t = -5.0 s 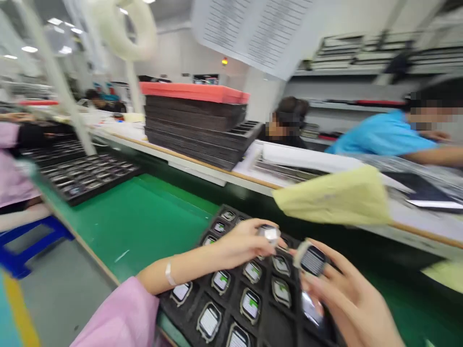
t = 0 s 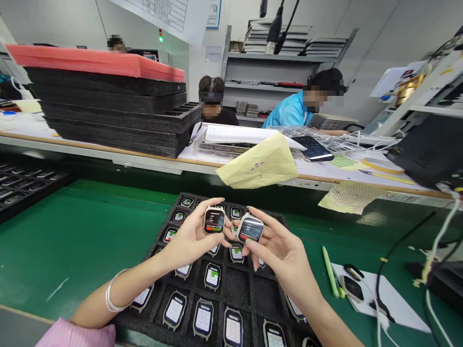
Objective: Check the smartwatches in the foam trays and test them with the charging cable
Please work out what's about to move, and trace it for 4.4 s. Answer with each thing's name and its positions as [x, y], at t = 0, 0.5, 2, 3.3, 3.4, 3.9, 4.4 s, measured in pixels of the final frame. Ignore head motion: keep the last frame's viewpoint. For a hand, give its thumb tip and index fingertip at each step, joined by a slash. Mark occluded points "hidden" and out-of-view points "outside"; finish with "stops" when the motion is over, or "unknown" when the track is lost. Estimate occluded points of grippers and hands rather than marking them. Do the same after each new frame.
square smartwatch: [214, 221] [213, 222] [234, 286] [233, 275] stops
square smartwatch: [250, 229] [251, 236] [256, 288] [259, 279] stops
square smartwatch: [143, 296] [143, 296] [143, 296] [142, 280] [147, 272] [211, 216] [211, 216]
square smartwatch: [294, 308] [294, 308] hidden [287, 285] [289, 278] [258, 218] [248, 222]
left hand: [229, 233]/[225, 200] [227, 226]/[227, 202] [240, 301]/[245, 279] [143, 295]/[147, 272] [152, 285]/[154, 262] [221, 235]/[216, 206] [215, 228]/[222, 210]
right hand: [248, 238]/[248, 206] [255, 232]/[247, 213] [259, 302]/[253, 274] [287, 288]/[283, 271] [286, 280]/[280, 263] [248, 233]/[252, 205] [247, 220]/[244, 206]

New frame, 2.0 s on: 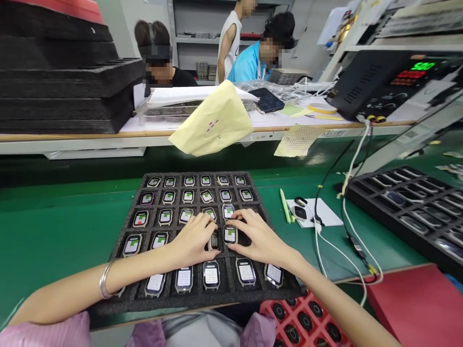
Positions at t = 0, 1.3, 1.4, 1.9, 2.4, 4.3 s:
square smartwatch: [119, 290] [115, 265] [115, 257] [152, 182] [161, 182] [158, 201]
square smartwatch: hidden [257, 224] [257, 218] [213, 173] [207, 179] hidden
left hand: [217, 249]/[219, 231] [124, 276]/[122, 257] [127, 266]/[125, 246] [175, 199]/[166, 172] [172, 194]/[179, 175] [163, 195]/[181, 174]
right hand: [233, 244]/[226, 225] [256, 226]/[252, 215] [254, 221]/[249, 209] [204, 189]/[205, 160] [204, 178]/[201, 165] unknown

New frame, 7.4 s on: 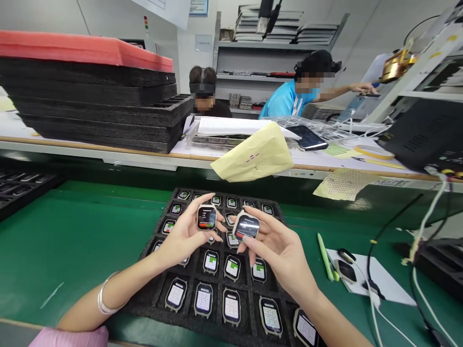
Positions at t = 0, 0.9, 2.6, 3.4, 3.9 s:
square smartwatch: [207, 218] [204, 216] [151, 278] [158, 275] [168, 271]
square smartwatch: [247, 227] [242, 234] [295, 264] stops
square smartwatch: [176, 294] [176, 294] [176, 294] [183, 272] [207, 208]
square smartwatch: [203, 300] [203, 300] [203, 300] [206, 275] [250, 223]
black foam tray of smartwatches: [221, 258] [221, 258] [232, 252] [227, 241] [227, 241]
left hand: [219, 227]/[216, 195] [217, 230]/[213, 197] [150, 281]/[163, 266] [178, 278]/[186, 265] [210, 224]/[212, 198]
right hand: [246, 236]/[245, 205] [241, 243]/[240, 211] [267, 330]/[253, 299] [208, 289]/[209, 266] [242, 240]/[244, 205]

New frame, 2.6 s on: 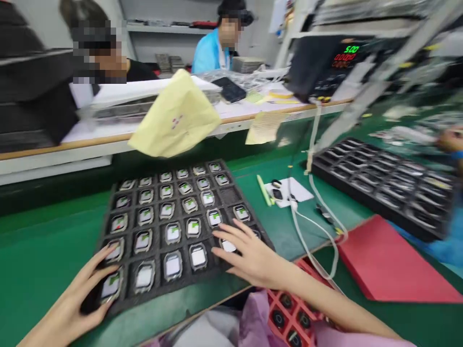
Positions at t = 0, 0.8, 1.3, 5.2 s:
square smartwatch: [111, 286] [106, 282] [102, 279] [102, 279]
square smartwatch: [145, 277] [146, 261] [111, 193] [23, 238]
square smartwatch: [173, 266] [170, 252] [171, 189] [165, 203]
black foam tray of smartwatches: [179, 222] [174, 213] stops
left hand: [110, 290]/[121, 268] [143, 269]/[147, 253] [122, 210]/[123, 178] [73, 248]/[67, 182]
right hand: [230, 262]/[214, 247] [175, 261]/[171, 241] [172, 209]/[167, 172] [167, 214]/[162, 179]

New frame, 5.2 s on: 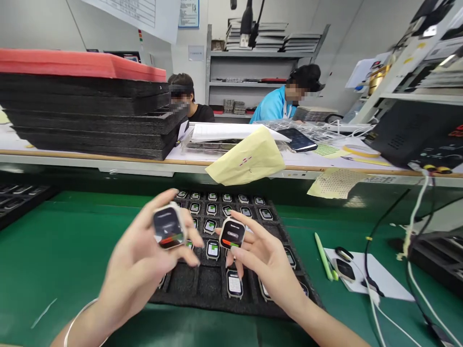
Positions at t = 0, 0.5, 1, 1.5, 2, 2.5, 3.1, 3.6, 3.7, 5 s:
square smartwatch: [169, 227] [205, 238] [199, 234] [198, 233] [196, 230] [193, 237] [180, 274] [175, 279] stops
square smartwatch: [232, 234] [238, 231] [233, 231] [235, 234] [233, 235] [225, 241] [208, 283] stops
square smartwatch: [234, 283] [234, 283] [234, 283] [234, 283] [234, 283] [234, 283] [234, 283] [233, 285] [232, 288] [209, 224]
square smartwatch: [265, 290] [265, 290] [265, 290] [265, 290] [265, 290] [265, 290] [264, 289] [264, 287] [263, 292] [250, 228]
left hand: [188, 245]/[185, 197] [216, 254]/[216, 210] [209, 238]/[215, 207] [212, 243]/[213, 206] [208, 231]/[210, 209] [208, 247]/[207, 211] [182, 287]/[188, 265] [228, 296]/[225, 278] [228, 300]/[224, 279] [213, 243]/[218, 217]
right hand: [232, 245]/[230, 211] [235, 228]/[231, 213] [234, 239]/[232, 208] [241, 232]/[232, 211] [234, 245]/[230, 211] [223, 258]/[221, 219] [234, 284]/[221, 264] [266, 300]/[258, 279] [264, 303]/[256, 282] [243, 243]/[242, 209]

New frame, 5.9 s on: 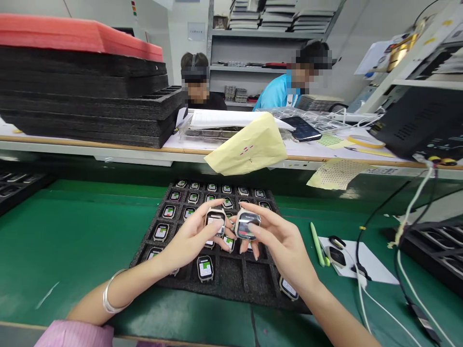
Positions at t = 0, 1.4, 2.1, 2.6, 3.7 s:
square smartwatch: [247, 225] hidden hidden [260, 214] [257, 213]

